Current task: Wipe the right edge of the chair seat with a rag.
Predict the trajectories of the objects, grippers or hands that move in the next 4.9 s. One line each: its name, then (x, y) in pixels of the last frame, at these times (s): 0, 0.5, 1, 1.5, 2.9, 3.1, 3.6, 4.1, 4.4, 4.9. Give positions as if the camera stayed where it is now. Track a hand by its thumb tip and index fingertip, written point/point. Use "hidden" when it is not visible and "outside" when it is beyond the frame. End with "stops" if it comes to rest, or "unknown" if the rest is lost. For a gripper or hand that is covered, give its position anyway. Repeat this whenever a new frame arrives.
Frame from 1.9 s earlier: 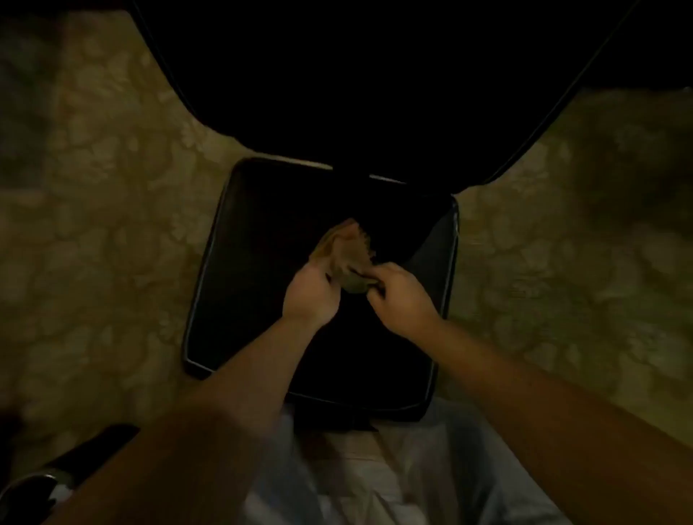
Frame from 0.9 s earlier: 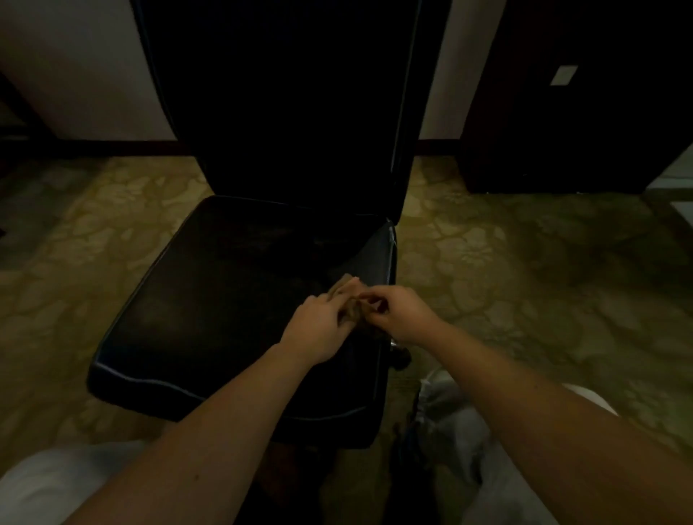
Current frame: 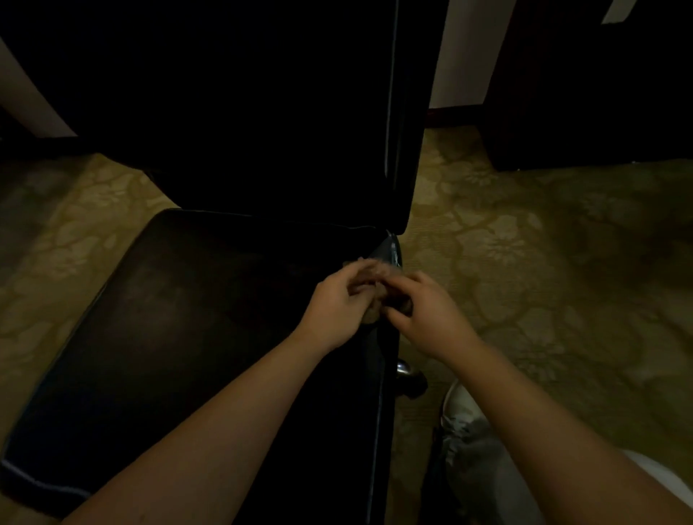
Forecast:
tan cleaning rag: (374, 290) (377, 263) (391, 263) (393, 260) (390, 271) (390, 262) (386, 271) (385, 278) (386, 266) (391, 262)
left hand: (373, 289)/(378, 261) (331, 310)/(335, 286) (344, 308)/(343, 289) (351, 303)/(353, 282) stops
right hand: (383, 309)/(378, 273) (393, 273)/(386, 250) (402, 275)/(392, 258) (402, 271)/(392, 253) (387, 284)/(390, 284) (396, 271)/(395, 258) (384, 286)/(396, 287) (390, 291)/(392, 289) (397, 275)/(389, 251) (402, 271)/(395, 253)

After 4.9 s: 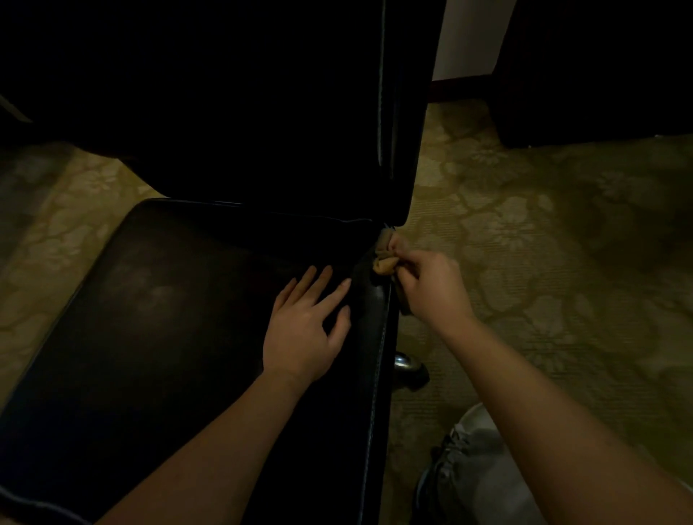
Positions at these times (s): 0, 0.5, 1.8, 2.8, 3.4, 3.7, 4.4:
tan cleaning rag: (388, 258) (391, 278) (384, 270) (384, 291) (384, 295) (381, 266) (380, 265)
left hand: (343, 307)/(345, 281) (342, 309)/(344, 281) (340, 305)/(342, 280) (342, 304)/(344, 277) (342, 295)/(341, 269) stops
right hand: (400, 268)/(392, 248) (401, 285)/(391, 268) (398, 276)/(385, 257) (395, 296)/(378, 285) (395, 298)/(380, 288) (396, 270)/(383, 251) (391, 273)/(381, 256)

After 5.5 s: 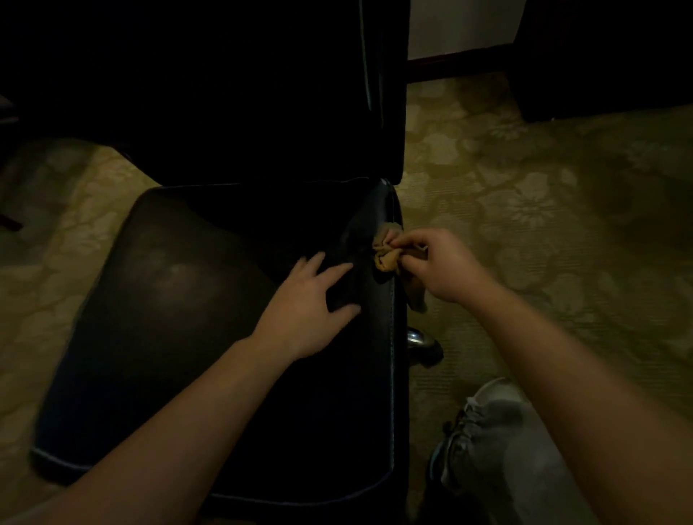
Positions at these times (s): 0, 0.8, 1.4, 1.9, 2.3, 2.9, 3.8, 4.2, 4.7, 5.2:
tan cleaning rag: (390, 252) (389, 268) (389, 285) (387, 285) (386, 258) (386, 254) (390, 285) (389, 272) (384, 260) (385, 265)
left hand: (358, 304)/(351, 259) (357, 315)/(343, 292) (358, 308)/(346, 283) (356, 311)/(346, 286) (356, 312)/(345, 286) (357, 312)/(346, 285) (357, 309)/(346, 282) (359, 308)/(346, 280) (359, 304)/(346, 277) (361, 301)/(346, 275)
right hand: (398, 257)/(387, 242) (396, 276)/(386, 261) (398, 293)/(386, 277) (396, 292)/(386, 279) (398, 264)/(390, 245) (396, 260)/(387, 241) (396, 289)/(389, 282) (396, 275)/(388, 266) (390, 265)/(382, 250) (392, 267)/(386, 250)

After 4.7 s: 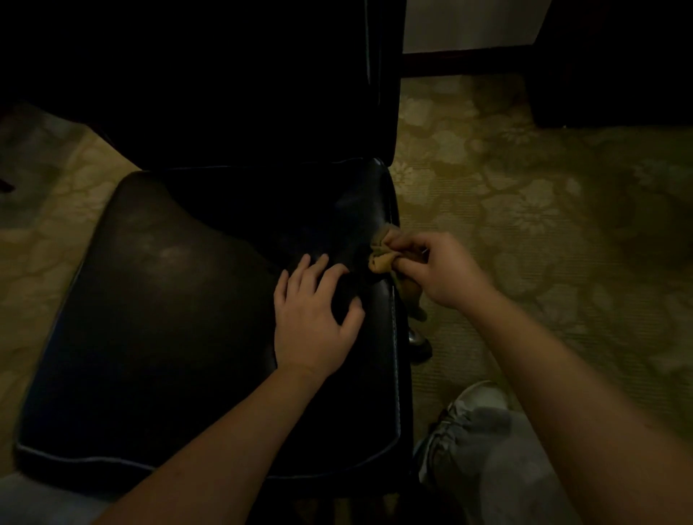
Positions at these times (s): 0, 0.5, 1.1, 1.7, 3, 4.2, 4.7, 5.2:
tan cleaning rag: (384, 255) (385, 260) (386, 259) (388, 267) (389, 269) (389, 263) (386, 252) (391, 271)
left hand: (355, 298)/(344, 269) (357, 295)/(344, 267) (356, 298)/(344, 267) (356, 300)/(344, 270) (360, 289)/(346, 260) (363, 279)/(345, 252) stops
right hand: (390, 261)/(383, 245) (392, 263)/(387, 245) (393, 265)/(386, 248) (395, 271)/(388, 258) (395, 273)/(390, 261) (399, 268)/(397, 250) (398, 260)/(387, 235) (398, 272)/(388, 258)

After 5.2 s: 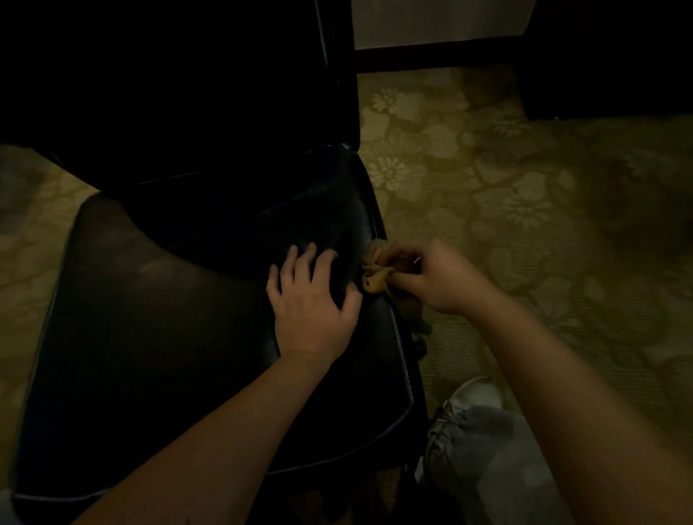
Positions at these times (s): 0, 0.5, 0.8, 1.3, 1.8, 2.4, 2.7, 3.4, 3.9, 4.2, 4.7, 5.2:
tan cleaning rag: (378, 274) (380, 278) (380, 271) (379, 265) (381, 274) (379, 272) (381, 276) (380, 305) (386, 326) (391, 339) (384, 318) (387, 324)
black leather swivel chair: (222, 226) (222, 226) (220, 228) (217, 228) (215, 228) (213, 234) (199, 247) (200, 247) (210, 244) (210, 242) (212, 244) (216, 249)
left hand: (349, 284)/(332, 256) (350, 283)/(332, 256) (351, 279)/(331, 253) (351, 276)/(330, 251) (350, 273)/(331, 249) (352, 270)/(332, 244) (357, 315)/(332, 263) (348, 386)/(343, 315) (347, 393)/(343, 321) (349, 388)/(344, 316) stops
right hand: (385, 275)/(375, 261) (388, 280)/(377, 266) (388, 274)/(377, 259) (389, 270)/(376, 248) (392, 276)/(379, 259) (394, 278)/(377, 262) (395, 288)/(379, 263) (394, 320)/(386, 294) (396, 334)/(384, 314) (397, 345)/(390, 332) (394, 326)/(383, 307) (398, 331)/(383, 312)

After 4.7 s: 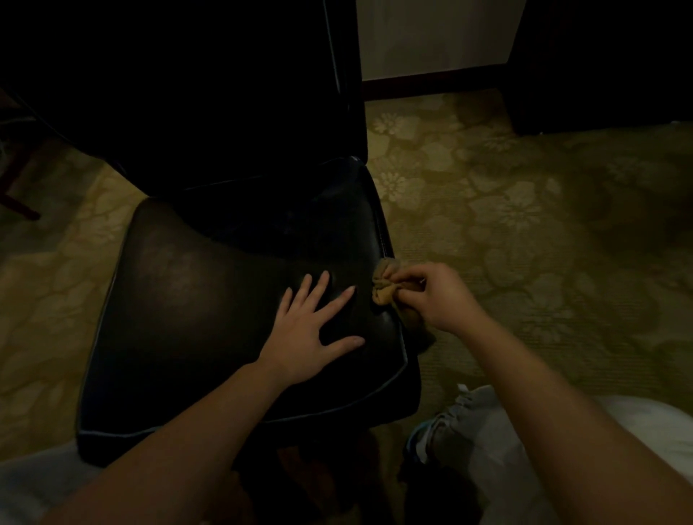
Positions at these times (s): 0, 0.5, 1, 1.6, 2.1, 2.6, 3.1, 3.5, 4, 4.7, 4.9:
tan cleaning rag: (386, 287) (388, 290) (399, 324) (403, 321) (406, 298) (401, 281) (412, 285) (424, 292) (424, 286) (405, 267) (424, 300)
left hand: (358, 337)/(354, 287) (359, 336)/(354, 287) (360, 338)/(355, 286) (364, 330)/(356, 280) (369, 316)/(359, 269) (377, 310)/(359, 261) (378, 304)/(361, 256) (381, 303)/(362, 253) (384, 296)/(361, 248) (382, 300)/(364, 252) (379, 306)/(364, 256)
right hand: (394, 292)/(385, 278) (397, 295)/(385, 281) (405, 326)/(397, 319) (411, 323)/(403, 315) (414, 302)/(403, 290) (408, 282)/(399, 269) (420, 288)/(409, 278) (433, 296)/(426, 287) (433, 287)/(420, 277) (417, 271)/(406, 257) (435, 303)/(426, 297)

